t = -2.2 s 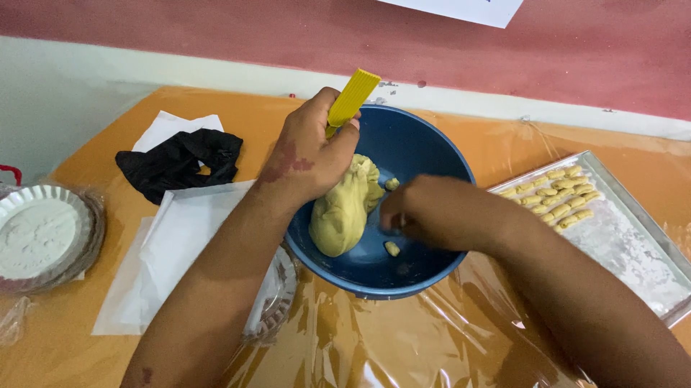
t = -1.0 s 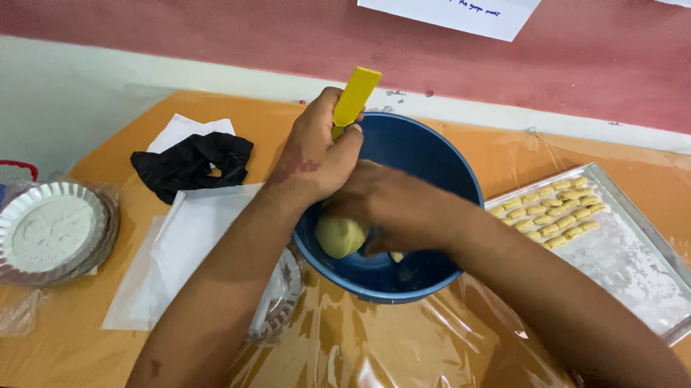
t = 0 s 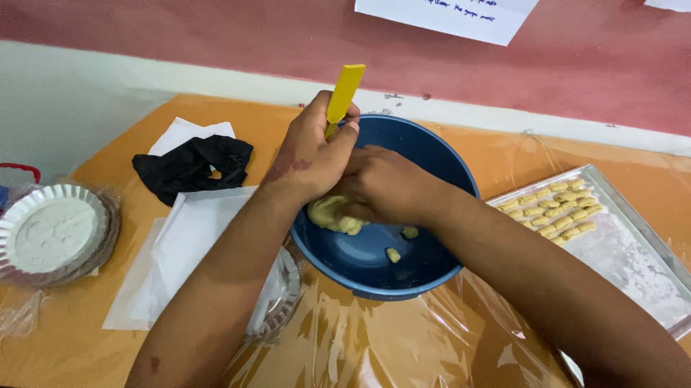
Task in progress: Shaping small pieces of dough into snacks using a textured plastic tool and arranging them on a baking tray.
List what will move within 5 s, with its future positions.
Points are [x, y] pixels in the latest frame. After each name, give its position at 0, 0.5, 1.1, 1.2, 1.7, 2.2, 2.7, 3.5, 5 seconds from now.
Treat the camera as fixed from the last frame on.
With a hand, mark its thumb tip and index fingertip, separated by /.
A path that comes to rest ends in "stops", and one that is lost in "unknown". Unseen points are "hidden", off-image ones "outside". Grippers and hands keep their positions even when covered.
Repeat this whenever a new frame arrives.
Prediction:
yellow ridged plastic paddle: [342, 99] [355, 119] [362, 133] [361, 134] [360, 135] [362, 144] [359, 135] [348, 106] [372, 132]
blue mixing bowl: [384, 207] [384, 207] [384, 207] [384, 207] [384, 207] [384, 207] [384, 207] [384, 207] [385, 244]
large lump of yellow dough: [338, 209] [346, 202] [349, 228] stops
small dough piece: hidden hidden [363, 155] [365, 152] [378, 150] [387, 139] [398, 126] [388, 208] [394, 264]
left hand: [348, 129]/[353, 117] [360, 140]/[358, 133] [360, 169]/[354, 153] [358, 167]/[354, 150] [366, 167]/[361, 154] [363, 159]/[363, 164] [359, 143]/[353, 157] [356, 133]/[361, 127] [383, 139]/[384, 143]
right hand: [332, 207]/[330, 194] [361, 194]/[345, 183] [374, 151]/[361, 146] [374, 149]/[364, 143] [369, 159]/[363, 146] [396, 134]/[385, 131] [386, 139]/[384, 117] [381, 214]/[372, 215] [394, 266]/[386, 267]

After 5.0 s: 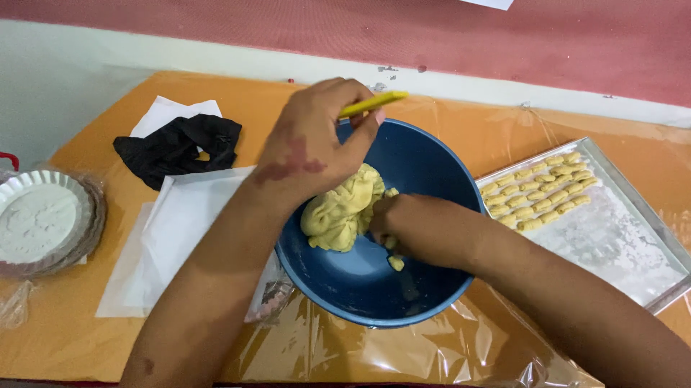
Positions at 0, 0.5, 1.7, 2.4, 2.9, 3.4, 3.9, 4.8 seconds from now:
yellow ridged plastic paddle: [365, 106] [356, 93] [368, 143] [367, 155] [362, 116] [356, 86] [351, 82] [360, 107]
small dough piece: hidden hidden [369, 170] [404, 131] [394, 138] [407, 149] [383, 155] hidden
left hand: [377, 112]/[377, 116] [360, 107]/[367, 105] [359, 180]/[356, 165] [353, 183]/[362, 172] [366, 149]/[366, 139] [355, 113]/[358, 111] [344, 99]/[358, 103] [355, 118]/[366, 110]
right hand: [389, 244]/[382, 245] [392, 200]/[381, 193] [367, 171]/[361, 165] [409, 132]/[396, 121] [384, 144]/[377, 131] [391, 168]/[396, 142] [375, 145]/[367, 144] [384, 131]/[392, 124]

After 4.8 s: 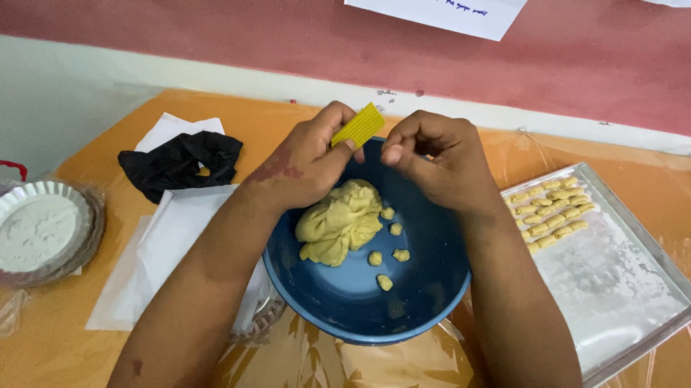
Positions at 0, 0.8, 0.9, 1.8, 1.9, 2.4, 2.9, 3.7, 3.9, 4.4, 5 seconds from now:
yellow ridged plastic paddle: [356, 129] [356, 130] [356, 134] [359, 140] [361, 139] [357, 144] [358, 147] [359, 154] [356, 161] [357, 148] [363, 160]
small dough piece: hidden [387, 129] [381, 142] [376, 140] [376, 140] [375, 144] [372, 146] [374, 151] [370, 157] [372, 143] [377, 163]
left hand: [351, 140]/[362, 133] [349, 140]/[365, 139] [363, 145]/[369, 144] [370, 142]/[363, 167] [367, 141]/[362, 169] [376, 145]/[362, 166] [372, 154]/[365, 168] [371, 161]/[360, 177] [371, 164]/[362, 177] [364, 149]/[358, 170] [368, 148]/[347, 182]
right hand: [378, 153]/[386, 147] [386, 137]/[383, 109] [373, 151]/[381, 127] [378, 148]/[378, 112] [376, 150]/[376, 122] [387, 143]/[382, 135] [381, 145]/[378, 134] [378, 143]/[377, 145] [378, 146]/[379, 151] [382, 143]/[374, 136] [377, 144]/[375, 140]

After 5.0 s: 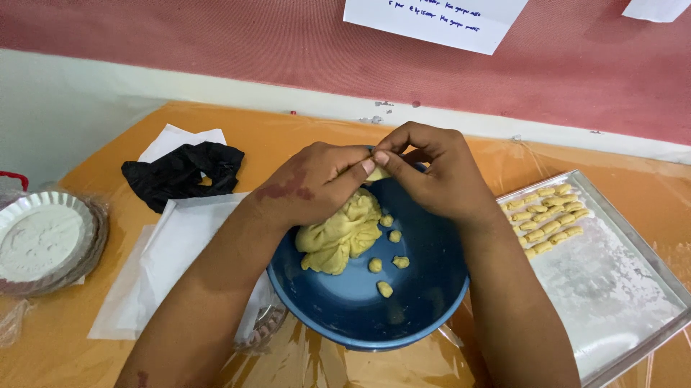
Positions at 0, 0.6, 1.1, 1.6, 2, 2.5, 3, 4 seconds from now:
yellow ridged plastic paddle: [363, 169] [354, 158] [354, 157] [355, 153] [357, 163] [359, 157] [361, 154] [362, 152]
small dough piece: [376, 171] [366, 150] [367, 150] [369, 146] [371, 158] [372, 156] [375, 149] [376, 147]
left hand: [368, 157]/[347, 190] [369, 162]/[358, 175] [368, 163]/[361, 176] [367, 162]/[366, 171] [369, 172]/[362, 184] [363, 161]/[350, 184] [364, 163]/[355, 181] [362, 163]/[357, 188]
right hand: [376, 154]/[374, 150] [381, 149]/[371, 138] [381, 155]/[370, 140] [384, 151]/[371, 139] [379, 151]/[370, 145] [387, 143]/[375, 139] [380, 150]/[377, 137] [382, 146]/[377, 131]

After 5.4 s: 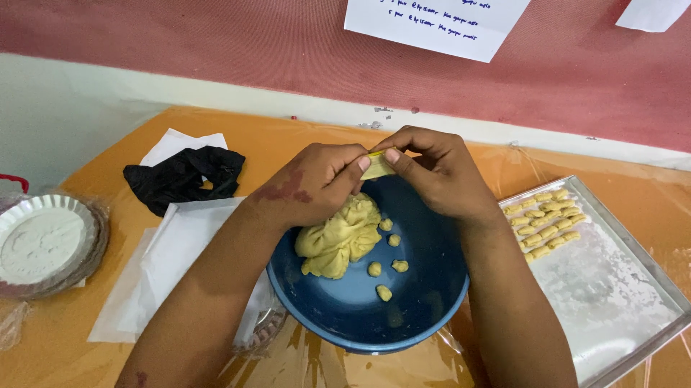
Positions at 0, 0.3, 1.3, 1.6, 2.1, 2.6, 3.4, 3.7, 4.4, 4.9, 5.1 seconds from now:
yellow ridged plastic paddle: [373, 162] [362, 164] [361, 153] [362, 151] [368, 146] [371, 148] [370, 167] [377, 164] [380, 159] [370, 163] [370, 163]
small dough piece: [378, 166] [374, 162] [379, 146] [379, 143] [379, 143] [379, 146] [385, 165] [390, 163] [388, 157] stops
left hand: [362, 156]/[355, 190] [368, 170]/[357, 186] [368, 157]/[369, 169] [367, 150]/[367, 165] [360, 148]/[355, 179] [355, 143]/[349, 176] [370, 179]/[356, 196] [368, 165]/[350, 193] [364, 162]/[352, 195] [371, 174]/[357, 199] [369, 175]/[360, 198]
right hand: [386, 151]/[374, 150] [384, 154]/[372, 149] [394, 144]/[384, 122] [393, 145]/[386, 124] [392, 142]/[385, 120] [396, 143]/[390, 114] [377, 159]/[374, 154] [379, 157]/[371, 153] [370, 178]/[372, 150] [375, 170]/[372, 145] [375, 173]/[370, 148]

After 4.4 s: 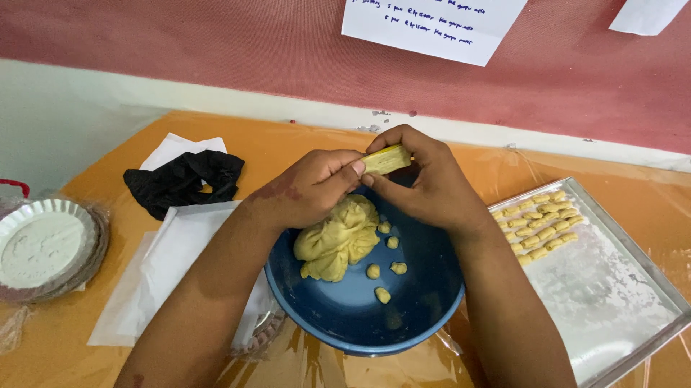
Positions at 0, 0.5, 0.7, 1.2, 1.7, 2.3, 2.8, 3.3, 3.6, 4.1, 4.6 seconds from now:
yellow ridged plastic paddle: [377, 163] [367, 167] [367, 167] [372, 166] [374, 165] [373, 169] [373, 168] [364, 161] [364, 151] [368, 162] [377, 153]
small dough piece: [385, 161] [381, 161] [381, 161] [383, 163] [384, 164] [381, 168] [381, 168] [377, 156] [374, 145] [377, 159] [389, 146]
left hand: [361, 165]/[349, 198] [368, 177]/[354, 202] [366, 178]/[357, 201] [360, 173]/[352, 202] [360, 168]/[345, 199] [358, 167]/[338, 200] [363, 162]/[349, 196] [361, 172]/[358, 189] [357, 157]/[356, 182] [361, 174]/[347, 196] [366, 174]/[350, 192]
right hand: [368, 181]/[370, 153] [373, 173]/[369, 149] [373, 176]/[367, 151] [377, 171]/[372, 158] [368, 181]/[367, 157] [383, 156]/[368, 157] [382, 155]/[367, 155] [378, 166]/[370, 131] [397, 143]/[385, 119] [399, 137]/[388, 134] [432, 116]/[395, 122]

